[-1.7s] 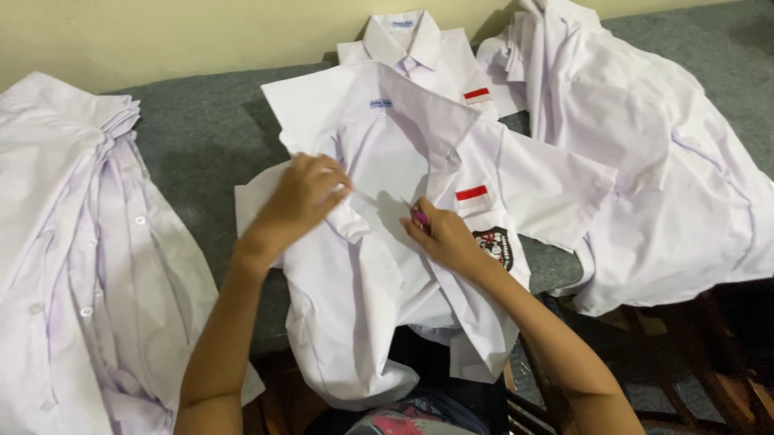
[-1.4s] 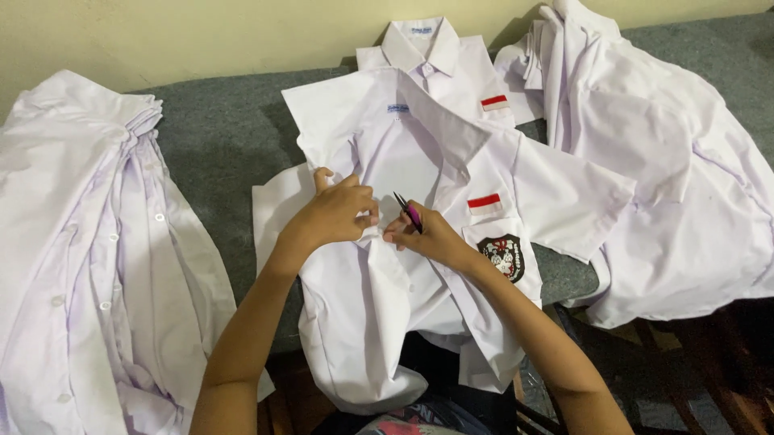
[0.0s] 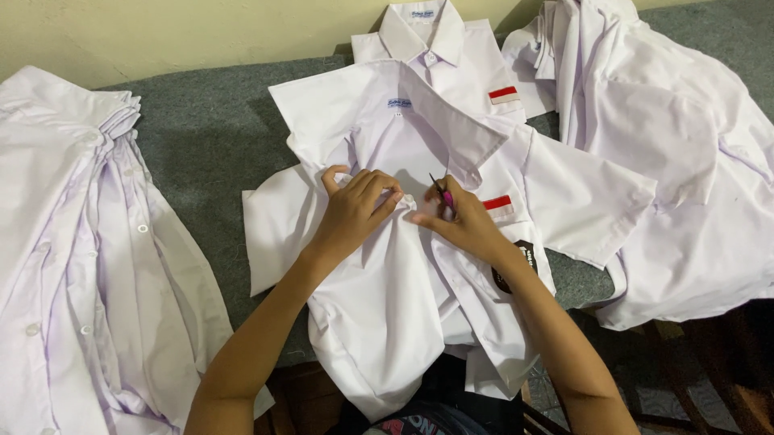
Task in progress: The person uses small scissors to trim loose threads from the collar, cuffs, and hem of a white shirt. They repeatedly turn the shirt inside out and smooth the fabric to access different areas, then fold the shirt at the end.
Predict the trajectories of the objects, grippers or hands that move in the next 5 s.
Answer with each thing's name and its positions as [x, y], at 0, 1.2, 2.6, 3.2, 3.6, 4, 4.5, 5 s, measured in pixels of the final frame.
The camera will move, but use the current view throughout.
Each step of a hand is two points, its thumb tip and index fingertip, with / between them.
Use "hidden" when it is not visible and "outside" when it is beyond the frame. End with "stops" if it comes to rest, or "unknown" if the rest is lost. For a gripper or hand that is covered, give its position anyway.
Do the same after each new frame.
white short-sleeved shirt with badge: [399, 242] [405, 242] [406, 244] [411, 247] [414, 271] [421, 259] [418, 255] [420, 248]
small pink-handled thread scissors: [444, 195] [436, 204] [435, 211] [434, 203] [447, 212] [466, 217] [539, 226] [549, 215]
left hand: [401, 192]/[396, 192] [407, 198]/[403, 197] [401, 197]/[398, 194] [413, 216]/[409, 212] [437, 245]/[429, 242] [427, 226]/[427, 221] [428, 219]/[430, 210] [457, 186]/[458, 163]
right hand: [414, 222]/[433, 203] [428, 208]/[438, 204] [428, 224]/[433, 204] [438, 207]/[435, 206] [459, 199]/[445, 210] [475, 224]/[483, 229] [543, 236]/[547, 238] [555, 222]/[544, 224]

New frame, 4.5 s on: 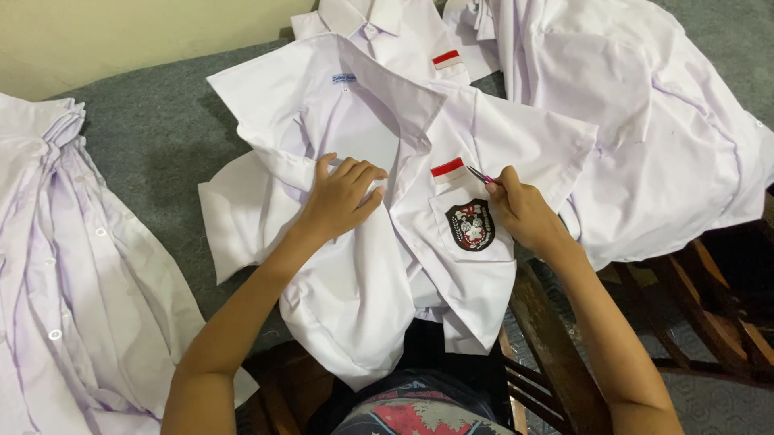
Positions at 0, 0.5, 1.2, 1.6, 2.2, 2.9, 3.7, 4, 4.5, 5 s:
white short-sleeved shirt with badge: [375, 224] [379, 218] [374, 218] [372, 216] [371, 210] [372, 210] [366, 205] stops
small pink-handled thread scissors: [487, 180] [494, 168] [512, 170] [501, 147] [516, 133] [506, 174] [507, 151] [511, 169] [496, 177] [512, 168]
left hand: [380, 186]/[382, 178] [407, 152]/[405, 130] [363, 154]/[349, 121] [462, 232]/[466, 185] [411, 268]/[432, 222] [446, 255]/[465, 233] [460, 200]/[465, 189] [463, 197]/[467, 180] [460, 198]/[463, 172] [459, 196]/[466, 171]
right hand: [492, 190]/[497, 191] [499, 174]/[492, 178] [503, 180]/[510, 179] [498, 159]/[497, 152] [512, 141]/[510, 135] [498, 190]/[509, 169] [485, 174]/[503, 158] [484, 190]/[501, 177] [472, 189]/[486, 185] [474, 178]/[494, 176]

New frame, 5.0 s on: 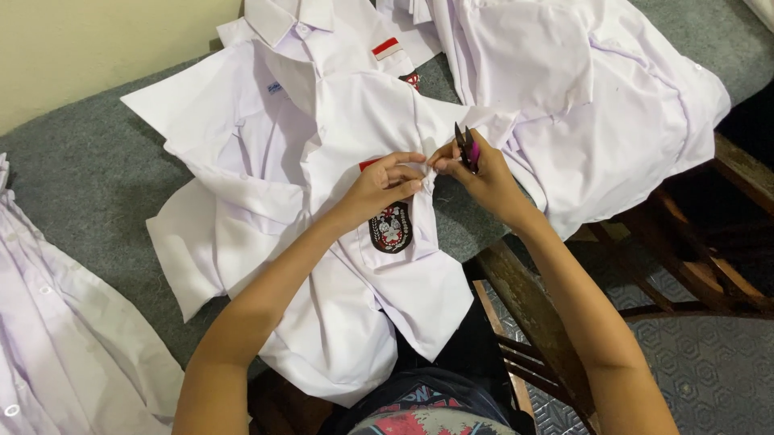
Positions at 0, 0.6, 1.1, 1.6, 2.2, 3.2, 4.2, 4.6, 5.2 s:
white short-sleeved shirt with badge: [324, 208] [329, 222] [327, 221] [327, 223] [326, 224] [330, 223] [329, 225] [329, 213] [329, 211]
small pink-handled thread scissors: [467, 147] [451, 148] [463, 138] [450, 154] [434, 166] [446, 164] [454, 163] [457, 154] [463, 158]
left hand: [420, 185]/[424, 158] [409, 181]/[407, 141] [407, 182]/[408, 149] [406, 183]/[407, 149] [413, 184]/[415, 168] [404, 171]/[401, 170] [402, 162]/[401, 160] [444, 212]/[432, 218] [440, 204]/[428, 208]
right hand: [431, 164]/[450, 158] [417, 171]/[435, 160] [426, 159]/[442, 148] [415, 175]/[434, 165] [420, 166]/[423, 162] [438, 177]/[436, 160] [444, 173]/[438, 158] [449, 171]/[444, 143] [458, 174]/[446, 139]

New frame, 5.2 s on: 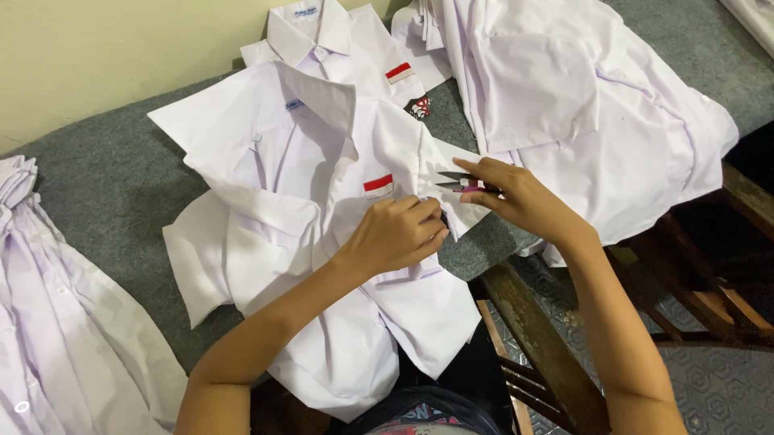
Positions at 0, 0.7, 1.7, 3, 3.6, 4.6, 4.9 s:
white short-sleeved shirt with badge: [336, 230] [330, 235] [333, 245] [323, 236] [328, 238] [313, 243] [318, 243]
small pink-handled thread scissors: [468, 184] [502, 207] hidden hidden hidden [458, 189] [458, 189]
left hand: [445, 227]/[432, 231] [398, 190]/[378, 186] [342, 188]/[353, 176] [131, 151]/[148, 148] [139, 164]/[166, 166] [168, 164]/[193, 162] [176, 168]/[198, 163]
right hand: [463, 199]/[452, 166] [494, 213]/[493, 200] [464, 152]/[476, 121] [435, 88]/[430, 101] [451, 102]/[445, 108] [271, 177]/[252, 169] [291, 173]/[279, 167]

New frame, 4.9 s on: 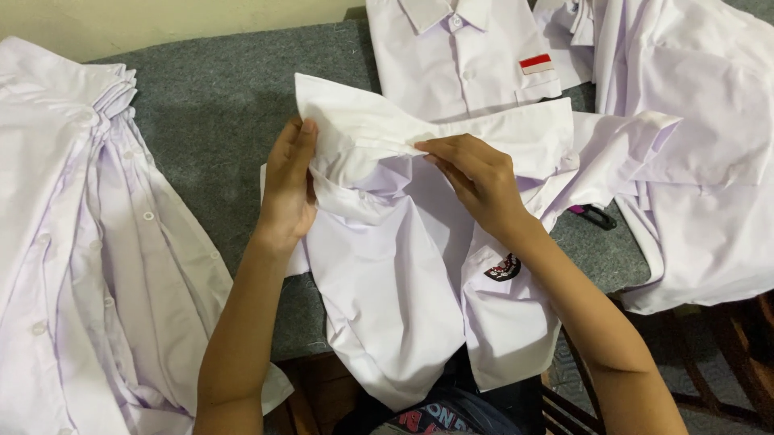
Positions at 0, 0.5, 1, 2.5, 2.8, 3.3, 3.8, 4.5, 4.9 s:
white short-sleeved shirt with badge: [423, 236] [428, 237] [421, 237] [427, 229] [410, 218] [406, 196] [418, 207] [427, 209] [439, 224]
left hand: [306, 123]/[322, 121] [384, 198]/[316, 126] [361, 146]/[348, 131] [294, 119]/[292, 113] [245, 88]/[253, 82] [241, 13]/[232, 1] [313, 70]/[225, 36] [438, 236]/[453, 223] [454, 196]/[469, 193]
right hand: [430, 158]/[421, 149] [436, 128]/[427, 126] [422, 133]/[416, 137] [532, 173]/[536, 203] [560, 129]/[546, 117] [550, 67]/[549, 56] [566, 183]/[597, 168] [637, 227]/[620, 221] [628, 217]/[610, 218]

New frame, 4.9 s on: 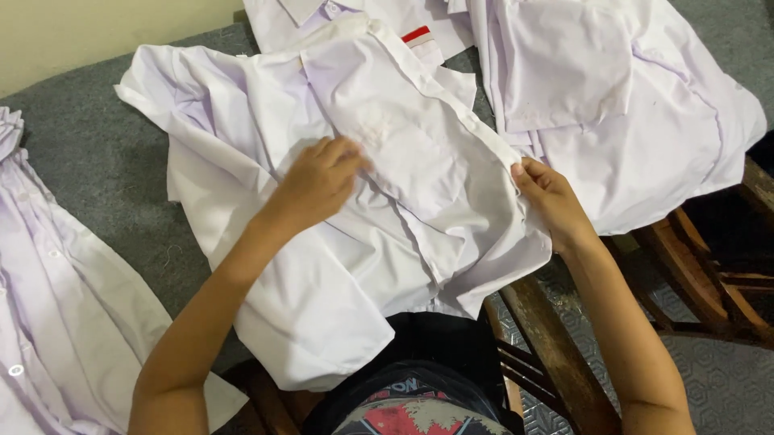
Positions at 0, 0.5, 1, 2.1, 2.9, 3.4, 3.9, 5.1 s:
white short-sleeved shirt with badge: [345, 205] [347, 200] [354, 193] [355, 206] [362, 207] [328, 190] [326, 190] [316, 196]
small pink-handled thread scissors: [464, 175] [464, 175] [464, 175] [464, 175] [464, 175] [464, 175] [453, 185] [471, 147]
left hand: [352, 176]/[365, 170] [450, 156]/[443, 154] [484, 106]/[476, 118] [455, 149]/[440, 146] [519, 155]/[486, 163] [447, 185]/[431, 188] [420, 191]/[436, 204] [435, 139]/[434, 129]
right hand: [515, 166]/[503, 170] [527, 171]/[516, 176] [554, 179]/[529, 182] [552, 207]/[544, 195] [521, 243]/[509, 215] [497, 200]/[492, 197] [439, 217]/[444, 195] [444, 188]/[442, 183]

